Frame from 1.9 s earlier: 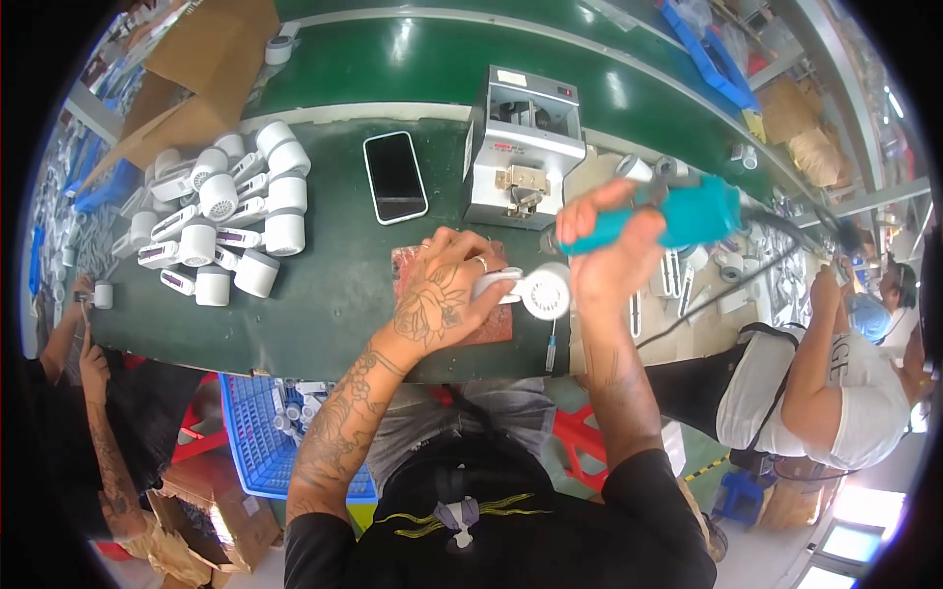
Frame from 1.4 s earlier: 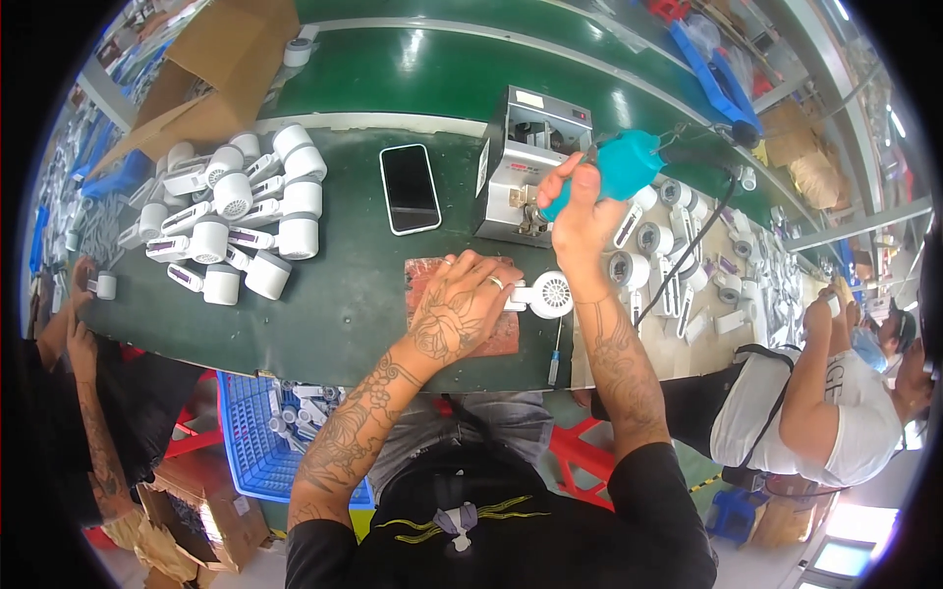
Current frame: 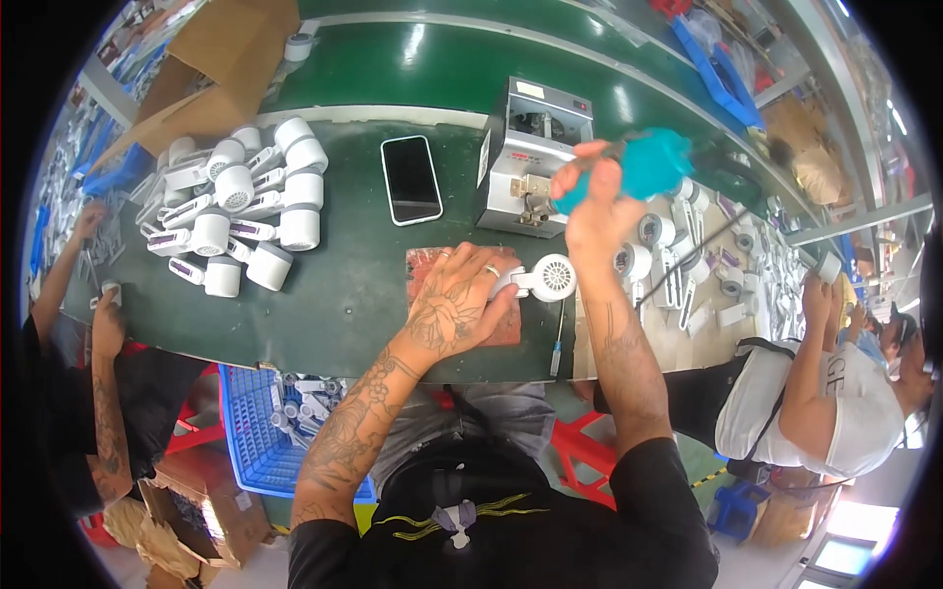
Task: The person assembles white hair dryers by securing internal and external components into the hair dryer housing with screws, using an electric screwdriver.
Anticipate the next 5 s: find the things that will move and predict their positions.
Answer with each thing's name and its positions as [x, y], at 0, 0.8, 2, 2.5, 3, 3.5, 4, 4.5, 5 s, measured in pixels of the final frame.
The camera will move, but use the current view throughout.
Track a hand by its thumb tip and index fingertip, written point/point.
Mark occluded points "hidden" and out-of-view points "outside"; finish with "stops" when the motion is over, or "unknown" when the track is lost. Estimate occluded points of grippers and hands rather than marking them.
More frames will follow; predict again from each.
teal electric screwdriver: [631, 169] [620, 246] [666, 371] [667, 407] [650, 388] [655, 222] [605, 166] [596, 211] [593, 209]
white hair dryer: [532, 280] [527, 282] [191, 324] [142, 293] [142, 293] [142, 293] hidden hidden hidden
white hair dryer: [635, 275] [635, 275] [635, 275] [643, 282] [625, 300] [527, 284] [523, 279] stops
left hand: [511, 290]/[512, 265] [510, 291]/[515, 265] [178, 329]/[174, 298] [653, 321]/[622, 304] [592, 313]/[592, 291] [503, 280]/[506, 263] stops
right hand: [615, 159]/[581, 156] [600, 250]/[564, 232] [676, 381]/[630, 347] [660, 429]/[629, 387] [630, 406]/[613, 369] [651, 223]/[603, 193] [583, 154]/[561, 162] [576, 210]/[548, 210] [569, 211]/[543, 211]

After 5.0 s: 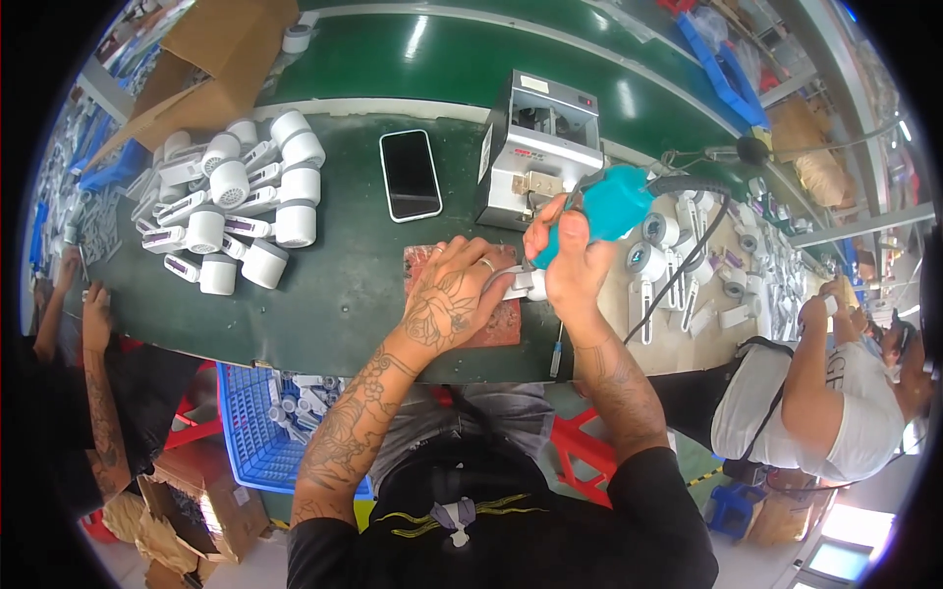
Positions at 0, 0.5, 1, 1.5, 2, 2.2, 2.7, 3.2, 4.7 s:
teal electric screwdriver: [598, 212] [624, 165] [625, 244] [617, 250] [680, 359] [681, 365] [671, 395] [672, 396] [607, 215]
white hair dryer: [522, 284] [524, 286] [520, 284] [525, 284] [354, 359] [226, 335] [118, 314] hidden hidden
white hair dryer: [645, 205] [645, 205] [645, 205] [645, 205] [645, 205] [645, 205] [645, 205] [647, 230] [521, 287]
left hand: [506, 280]/[504, 267] [509, 283]/[509, 266] [505, 280]/[499, 268] [510, 283]/[513, 264] [356, 354]/[374, 331] [223, 341]/[226, 320] [642, 261]/[639, 237] [636, 242]/[638, 224] [503, 289]/[502, 269]
right hand: [574, 213]/[546, 212] [601, 154]/[577, 157] [611, 249]/[569, 228] [591, 254]/[567, 251] [722, 386]/[664, 335] [711, 382]/[662, 338] [661, 413]/[632, 367] [661, 418]/[635, 370] [579, 220]/[554, 206]

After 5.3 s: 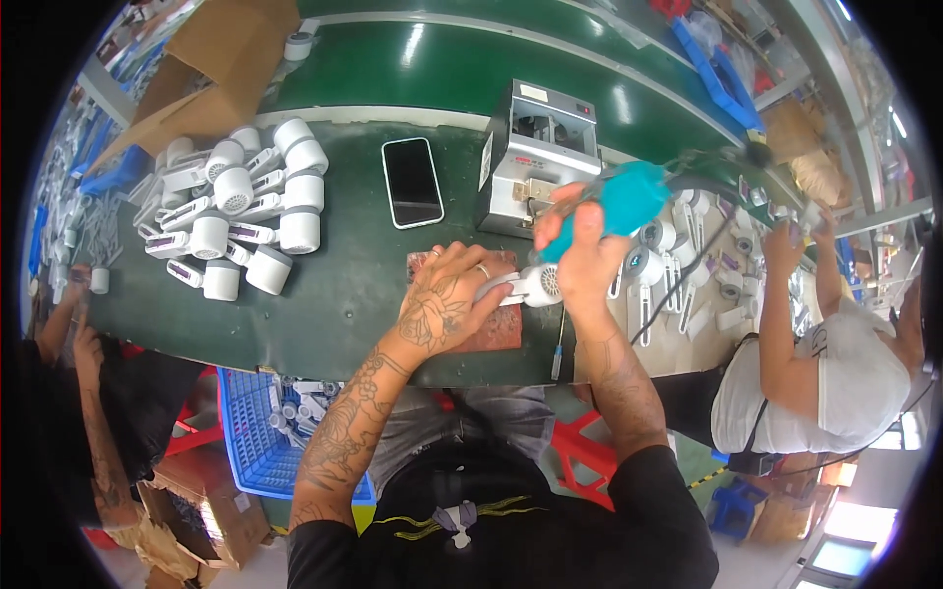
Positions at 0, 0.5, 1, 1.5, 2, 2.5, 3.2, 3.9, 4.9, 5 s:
teal electric screwdriver: [610, 208] [615, 167] [614, 242] [608, 257] [670, 360] [648, 373] [649, 367] [628, 269] [617, 265] [617, 265]
white hair dryer: [522, 289] [526, 288] [518, 288] [518, 286] [308, 360] [138, 312] hidden hidden hidden hidden
white hair dryer: hidden hidden hidden hidden [612, 238] [612, 238] [589, 287] [518, 307] stops
left hand: [503, 291]/[506, 271] [505, 290]/[508, 269] [502, 290]/[502, 270] [504, 288]/[507, 263] [307, 362]/[320, 339] [510, 315]/[503, 275] [563, 305]/[561, 281] [508, 317]/[499, 293] [508, 319]/[496, 304] [507, 319]/[496, 304]
right hand: [580, 203]/[556, 202] [588, 157]/[570, 159] [594, 246]/[557, 231] [586, 266]/[560, 256] [711, 383]/[654, 343] [645, 390]/[610, 349] [634, 384]/[608, 351] [622, 296]/[561, 244] [598, 288]/[551, 242] [598, 287]/[552, 242]

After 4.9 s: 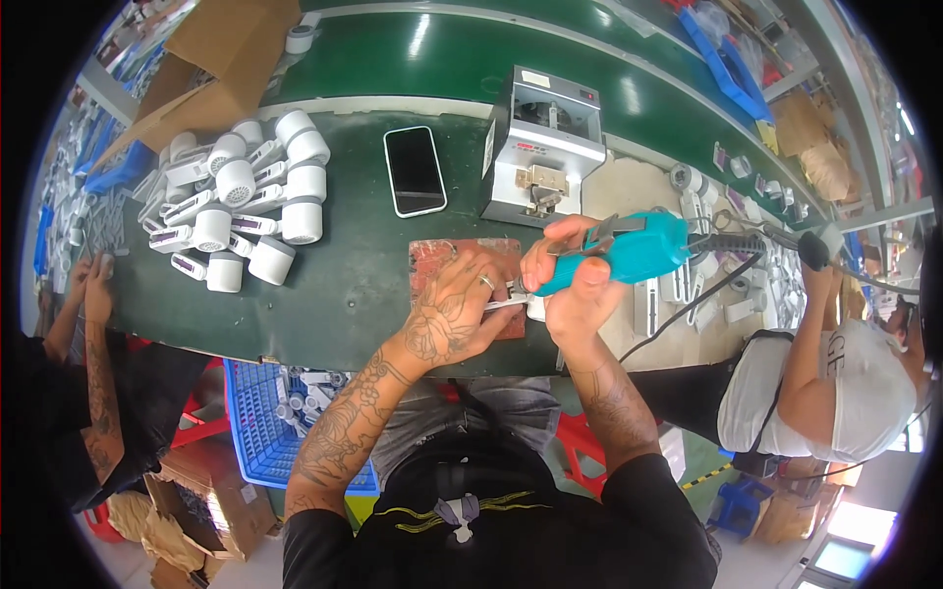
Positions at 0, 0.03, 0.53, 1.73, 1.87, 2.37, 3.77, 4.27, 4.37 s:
teal electric screwdriver: [619, 252] [619, 253] [620, 254] [616, 159] [619, 183] [592, 198] [620, 237] [606, 236] [608, 238]
white hair dryer: [519, 299] [519, 299] [520, 303] [523, 270] [527, 271] [522, 274] stops
left hand: [511, 308]/[498, 293] [510, 309]/[498, 293] [505, 310]/[498, 296] [505, 271]/[509, 252] [506, 271]/[509, 252] [506, 274]/[502, 259] [502, 282]/[509, 258] [507, 278]/[509, 254] [509, 278]/[512, 252]
right hand: [598, 275]/[552, 229] [598, 275]/[553, 229] [597, 274]/[548, 231] [593, 152]/[565, 158] [600, 177]/[562, 176] [563, 202]/[540, 203] [597, 252]/[558, 222] [576, 245]/[554, 242] [576, 248]/[556, 244]

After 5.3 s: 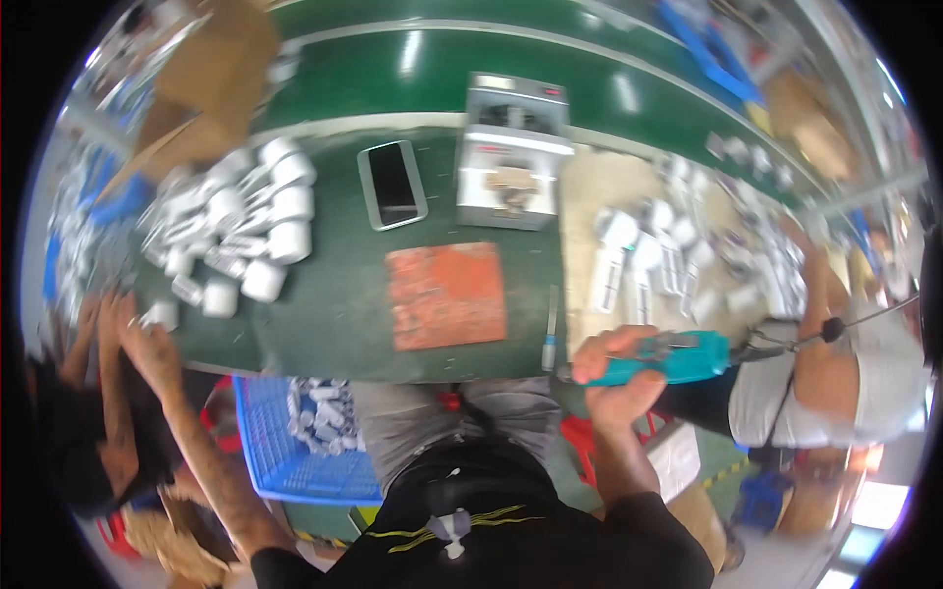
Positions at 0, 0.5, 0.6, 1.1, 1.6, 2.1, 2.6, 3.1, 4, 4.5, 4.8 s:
teal electric screwdriver: [657, 359] [668, 396] [669, 393] [658, 309] [593, 143] [589, 186] [572, 190] [601, 140] [587, 226] [659, 287] [679, 351]
white hair dryer: [152, 318] [146, 287] [146, 287] [146, 287] [146, 287] [146, 287] [146, 287] hidden hidden hidden hidden
white hair dryer: [613, 250] [629, 250] [627, 251] [527, 288] [511, 275] [507, 274] [507, 275] [510, 274] [510, 276] [491, 319] [277, 355]
left hand: [149, 312]/[136, 290] [636, 276]/[610, 241] [622, 274]/[600, 251] [499, 306]/[496, 285] [496, 273]/[502, 256] [495, 272]/[502, 258] [498, 272]/[491, 259] [494, 270]/[499, 256] [496, 272]/[499, 260] [472, 335]/[487, 310] [278, 357]/[283, 339]
right hand: [661, 385]/[615, 338] [643, 413]/[633, 367] [645, 406]/[638, 364] [645, 318]/[604, 286] [565, 139]/[548, 139] [554, 187]/[536, 184] [540, 194]/[526, 200] [572, 130]/[554, 134] [557, 230]/[539, 231] [681, 293]/[625, 257] [711, 363]/[659, 318]

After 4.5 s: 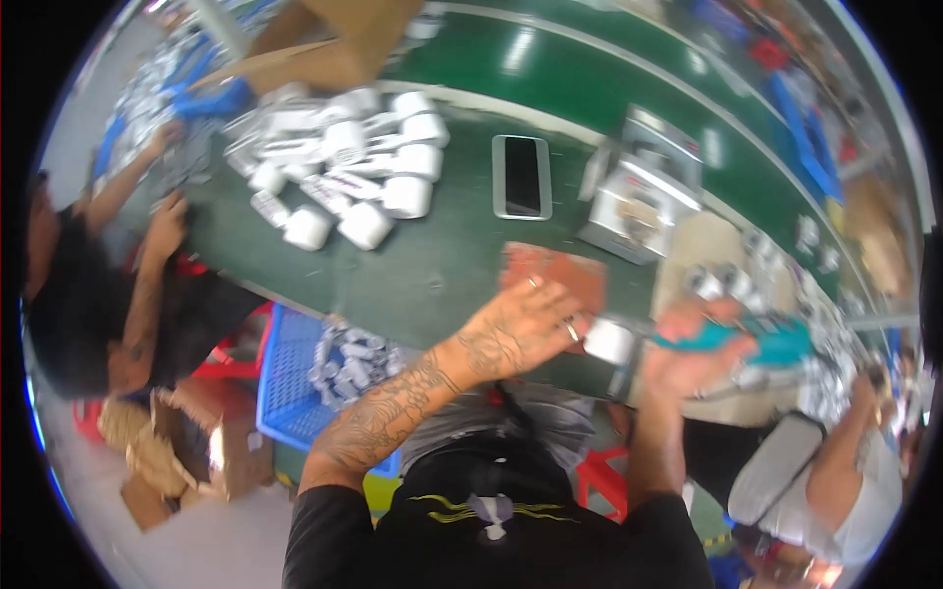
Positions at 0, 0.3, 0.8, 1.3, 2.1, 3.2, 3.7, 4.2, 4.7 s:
teal electric screwdriver: [737, 340] [735, 399] [733, 434] [724, 443] [734, 220] [695, 240] [720, 207] [719, 264] [702, 272]
white hair dryer: [586, 330] [354, 306] [210, 205] stops
white hair dryer: [704, 310] [704, 310] [704, 310] [693, 300] [619, 295] stops
left hand: [557, 339]/[579, 321] [349, 308]/[360, 291] [571, 278]/[559, 249] [686, 316]/[675, 298] [597, 286]/[604, 273] [599, 289]/[601, 276] [599, 287]/[601, 278] [601, 288]/[602, 278] [601, 289]/[609, 278]
right hand: [752, 350]/[716, 307] [758, 415]/[725, 367] [728, 449]/[707, 404] [716, 460]/[699, 412] [723, 206]/[699, 194] [674, 234]/[651, 236] [702, 190]/[677, 187] [701, 253]/[676, 244] [681, 269]/[656, 266]

